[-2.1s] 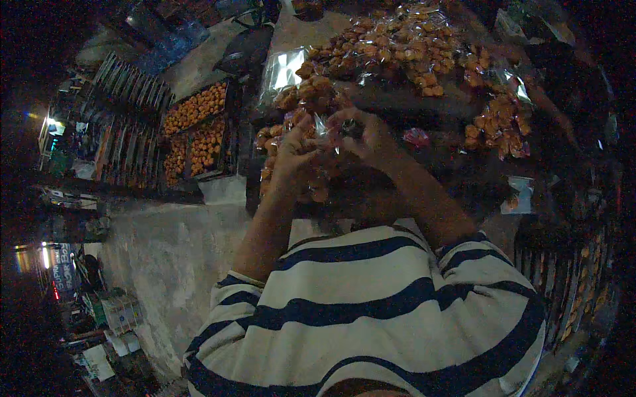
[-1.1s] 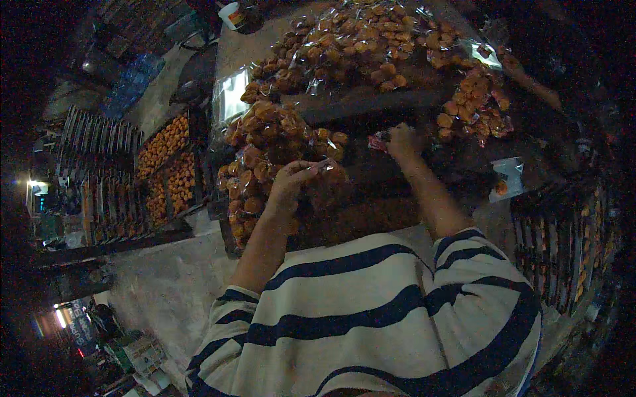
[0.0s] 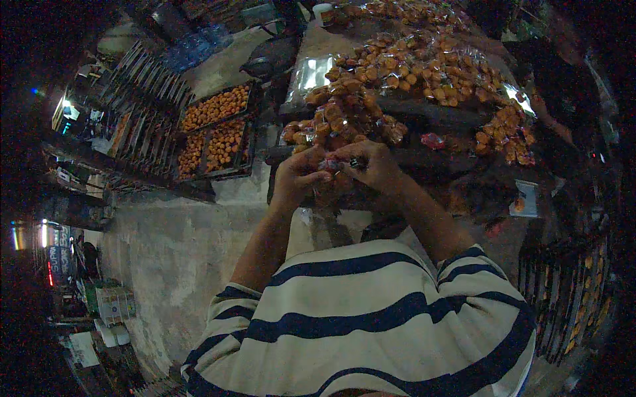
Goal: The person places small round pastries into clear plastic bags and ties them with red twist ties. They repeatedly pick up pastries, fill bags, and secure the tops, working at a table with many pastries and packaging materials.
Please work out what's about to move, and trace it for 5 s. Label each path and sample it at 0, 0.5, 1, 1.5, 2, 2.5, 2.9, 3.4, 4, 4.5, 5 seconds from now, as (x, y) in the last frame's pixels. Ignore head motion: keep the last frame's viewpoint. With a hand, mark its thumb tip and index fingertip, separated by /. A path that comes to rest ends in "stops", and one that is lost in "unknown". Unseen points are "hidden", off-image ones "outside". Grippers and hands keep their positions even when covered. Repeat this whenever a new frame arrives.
small metal stapler: (357, 162) (367, 139) (393, 118) (400, 113) (409, 107) (386, 147) (394, 149) (393, 125) (384, 129) (397, 144) (429, 142)
clear bag of pastries: (331, 185) (347, 173) (387, 148) (450, 93) hidden hidden hidden hidden hidden hidden hidden
clear bag of pastries: hidden hidden hidden (371, 135) (367, 129) (343, 155) (345, 157) (369, 134) (367, 160) (384, 165) (391, 157)
small red label: (330, 164) (342, 155) hidden hidden hidden hidden hidden hidden hidden hidden hidden
left hand: (328, 174)/(319, 146) (342, 160)/(337, 152) (385, 140)/(380, 132) (366, 138)/(365, 122) (362, 139)/(353, 110) (338, 189)/(328, 137) (331, 154)/(338, 146) (361, 116)/(365, 106) (360, 140)/(357, 129) (382, 147)/(377, 129) (384, 139)/(383, 140)
right hand: (343, 170)/(336, 156) (356, 146)/(354, 140) (381, 117)/(387, 123) (445, 88)/(456, 87) (384, 113)/(386, 111) (365, 156)/(365, 145) (371, 151)/(368, 143) (382, 126)/(382, 113) (371, 131)/(371, 129) (390, 153)/(394, 144) (431, 140)/(432, 138)

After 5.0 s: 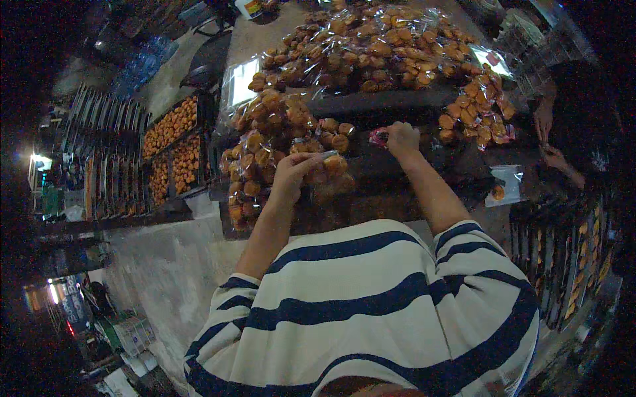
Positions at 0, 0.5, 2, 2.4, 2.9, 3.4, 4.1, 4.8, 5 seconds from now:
small metal stapler: (383, 136) (336, 148) (356, 118) (346, 146) (338, 121) (347, 141) (358, 142) (377, 148) (394, 151)
clear bag of pastries: (331, 178) (320, 200) hidden hidden hidden hidden hidden hidden hidden
clear bag of pastries: hidden hidden (312, 133) (299, 154) (304, 132) (289, 151) (304, 145) (343, 136) (358, 139)
small red label: (377, 138) (318, 141) hidden hidden hidden hidden hidden hidden hidden
left hand: (318, 160)/(320, 157) (309, 188)/(304, 182) (290, 169)/(289, 151) (298, 176)/(289, 149) (310, 136)/(290, 113) (282, 186)/(270, 142) (297, 150)/(294, 133) (341, 162)/(337, 120) (352, 155)/(351, 117)
right hand: (385, 133)/(387, 130) (314, 159)/(317, 153) (339, 122)/(339, 114) (324, 152)/(322, 142) (310, 125)/(310, 114) (307, 159)/(314, 123) (332, 148)/(330, 135) (352, 155)/(350, 136) (369, 147)/(368, 131)

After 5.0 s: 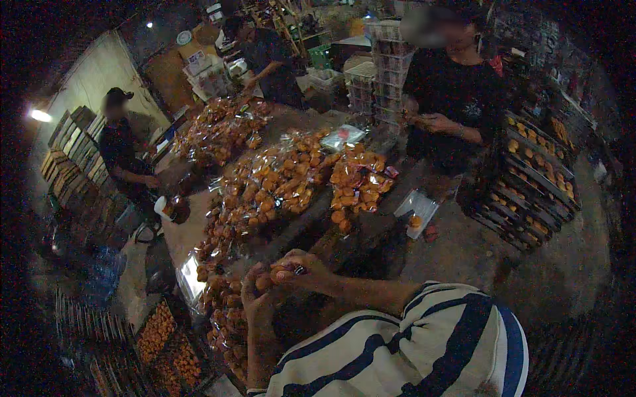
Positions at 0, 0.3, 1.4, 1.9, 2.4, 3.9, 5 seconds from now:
small metal stapler: (298, 269) (313, 258) (326, 264) (316, 272) (311, 271) (298, 304) (295, 257)
clear bag of pastries: (272, 277) (283, 270) (293, 281) (293, 290) (290, 294) (297, 333) (285, 315)
left hand: (276, 289)/(262, 266) (283, 279)/(273, 267) (286, 284)/(282, 268) (275, 289)/(275, 277) (268, 292)/(277, 279) (282, 329)/(273, 318) (273, 307)/(271, 302)
right hand: (279, 278)/(275, 268) (297, 260)/(292, 254) (307, 274)/(308, 271) (294, 287)/(293, 276) (293, 281)/(295, 280) (287, 323)/(288, 315) (291, 271)/(288, 265)

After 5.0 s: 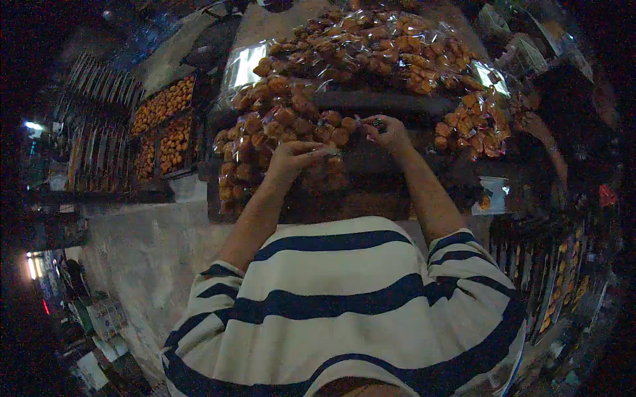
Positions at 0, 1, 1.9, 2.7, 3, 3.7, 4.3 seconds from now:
small metal stapler: (379, 125) (350, 135) (351, 62) (311, 230) (313, 178) (326, 148) (310, 204)
clear bag of pastries: (325, 172) (315, 173) (320, 68) hidden hidden hidden hidden
clear bag of pastries: hidden hidden (279, 113) (267, 233) (268, 203) (261, 146) (233, 210)
small red label: (365, 125) (306, 153) hidden hidden hidden hidden hidden
left hand: (322, 156)/(321, 147) (288, 151)/(292, 147) (267, 139)/(257, 111) (252, 221)/(247, 190) (262, 220)/(259, 169) (255, 167)/(254, 133) (214, 225)/(200, 185)
right hand: (364, 134)/(365, 126) (331, 135)/(340, 132) (335, 75)/(334, 64) (273, 244)/(269, 231) (282, 191)/(284, 178) (297, 160)/(298, 154) (275, 211)/(273, 201)

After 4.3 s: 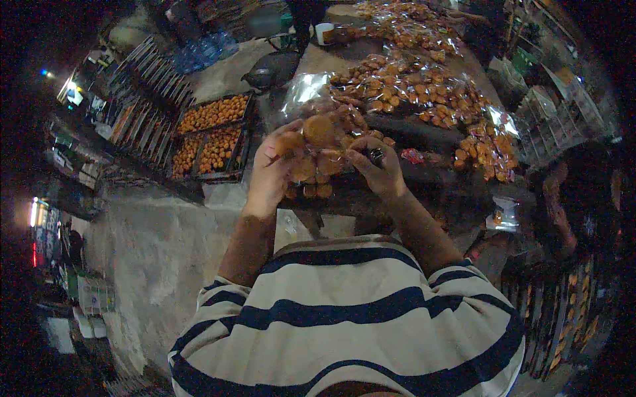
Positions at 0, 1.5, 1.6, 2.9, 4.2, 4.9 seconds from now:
small metal stapler: (374, 155) (443, 156) (448, 157) (391, 131) (389, 153) (367, 156)
clear bag of pastries: (318, 147) (374, 37) (391, 63) (354, 133) (370, 164) (336, 150)
left hand: (304, 149)/(299, 123) (361, 26)/(363, 21) (383, 55)/(387, 49) (338, 111)/(351, 112) (375, 153)/(365, 128) (321, 152)/(319, 147)
right hand: (348, 156)/(347, 151) (431, 148)/(426, 149) (437, 150)/(432, 146) (373, 132)/(370, 125) (381, 155)/(385, 151) (351, 158)/(350, 153)

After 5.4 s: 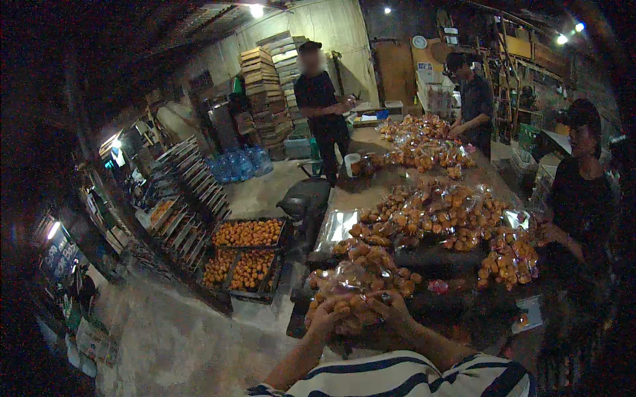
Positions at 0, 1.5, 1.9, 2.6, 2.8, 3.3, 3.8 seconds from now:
small metal stapler: (385, 298) (385, 277) (393, 273) (393, 298) (415, 299) (436, 284) (412, 291)
clear bag of pastries: (352, 303) (365, 287) (377, 295) (380, 309) (386, 325) (401, 307) (397, 320)
left hand: (348, 308)/(349, 296) (355, 274)/(348, 260) (370, 288)/(369, 282) (382, 301)/(371, 277) (386, 315)/(387, 308) (396, 298)/(396, 295) (391, 312)/(389, 308)
right hand: (370, 302)/(366, 300) (370, 280)/(366, 276) (378, 281)/(376, 273) (390, 302)/(389, 298) (407, 306)/(406, 301) (433, 289)/(434, 284) (405, 289)/(406, 292)

